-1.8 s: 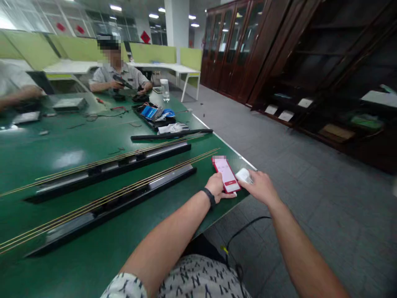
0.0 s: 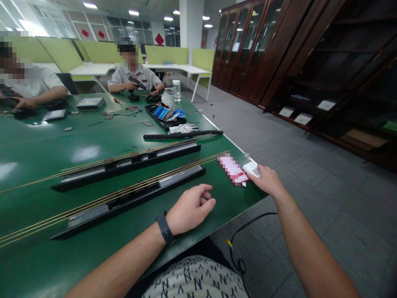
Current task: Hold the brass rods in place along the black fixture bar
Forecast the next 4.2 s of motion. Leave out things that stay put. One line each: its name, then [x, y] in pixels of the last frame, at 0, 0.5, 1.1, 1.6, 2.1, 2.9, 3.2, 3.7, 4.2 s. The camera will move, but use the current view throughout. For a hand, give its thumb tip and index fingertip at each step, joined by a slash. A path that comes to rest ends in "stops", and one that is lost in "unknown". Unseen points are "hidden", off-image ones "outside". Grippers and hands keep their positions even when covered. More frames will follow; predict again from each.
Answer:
long thin brass rod: [135, 191] [135, 191] [135, 191] [135, 191] [124, 199] [138, 189] [139, 190] [146, 187] [134, 192]
left hand: [214, 200]/[214, 189] [159, 208]/[162, 194] [144, 194]/[148, 184] [144, 188]/[139, 177] [147, 193]/[141, 182] [149, 188]/[144, 177] [143, 190]/[134, 174] [138, 191]/[131, 177] [138, 191]/[133, 179]
right hand: [248, 173]/[255, 169] [243, 196]/[244, 191] [192, 239]/[189, 209] [175, 162]/[177, 171] [176, 171]/[177, 180] [181, 166]/[183, 172] [183, 165]/[185, 171] [189, 163]/[190, 168] [175, 168]/[176, 175]

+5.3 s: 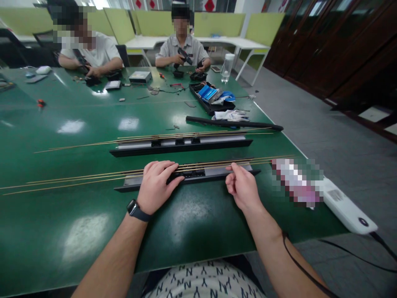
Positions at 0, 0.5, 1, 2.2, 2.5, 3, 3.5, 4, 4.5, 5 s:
long thin brass rod: [152, 177] [157, 176] [157, 177] [153, 177] [155, 177] [157, 176] [156, 176] [157, 177] [157, 176] [167, 174]
right hand: [231, 162]/[226, 168] [230, 162]/[226, 168] [228, 163]/[224, 168] [227, 163]/[223, 169] [227, 163]/[223, 169] [229, 162]/[224, 168] [228, 162]/[224, 169] [228, 163]/[223, 168] [232, 162]/[228, 168] [243, 161]/[239, 167]

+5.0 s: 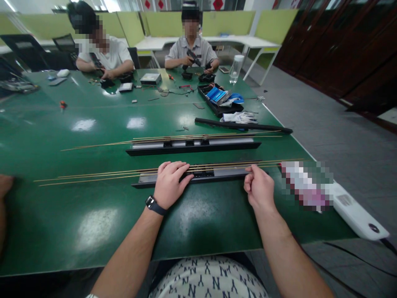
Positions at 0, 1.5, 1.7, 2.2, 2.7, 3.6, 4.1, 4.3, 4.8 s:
long thin brass rod: [179, 174] [168, 176] [174, 174] [182, 173] [180, 174] [169, 172] [165, 175] [162, 176] [159, 177]
right hand: [251, 163]/[248, 169] [240, 164]/[235, 169] [249, 163]/[246, 169] [259, 162]/[257, 168] [234, 166]/[231, 170] stops

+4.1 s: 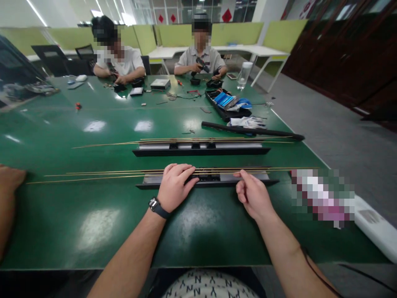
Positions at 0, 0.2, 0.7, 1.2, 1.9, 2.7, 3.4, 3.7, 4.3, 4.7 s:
long thin brass rod: [169, 177] [166, 178] [163, 178] [171, 177] [175, 177] [180, 177] [180, 176] [186, 176] stops
right hand: [240, 169]/[234, 175] [239, 170]/[232, 175] [241, 170]/[236, 175] [256, 170]/[251, 175] [254, 168]/[249, 175] [255, 169]/[251, 174] [249, 169]/[245, 175] [254, 169]/[250, 174] [252, 169]/[249, 174] [248, 170]/[244, 175]

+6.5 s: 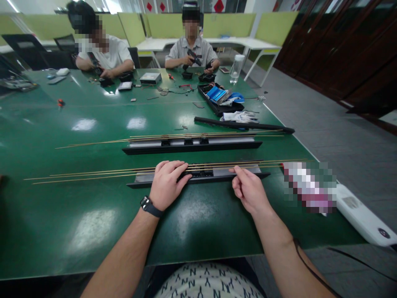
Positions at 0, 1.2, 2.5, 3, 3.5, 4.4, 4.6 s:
long thin brass rod: [174, 175] [178, 174] [174, 174] [171, 175] [186, 173] [178, 172] [175, 173]
right hand: [236, 165]/[232, 170] [245, 164]/[242, 169] [241, 164]/[236, 169] [236, 165]/[232, 170] [257, 163]/[254, 168] [244, 164]/[240, 169] [239, 165]/[235, 170]

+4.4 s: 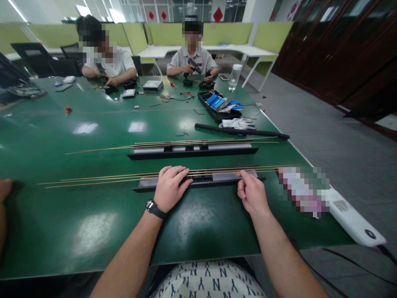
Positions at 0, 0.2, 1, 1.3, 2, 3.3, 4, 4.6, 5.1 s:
long thin brass rod: [180, 177] [177, 178] [177, 178] [176, 178] [172, 180] [174, 180] [179, 179] [173, 180] [185, 178]
right hand: [241, 170]/[237, 174] [236, 171]/[233, 175] [236, 171]/[232, 176] [236, 171]/[232, 175] [236, 171]/[232, 175] [238, 170]/[234, 174] [243, 170]/[241, 174] [236, 170]/[233, 175] [254, 168]/[251, 173]

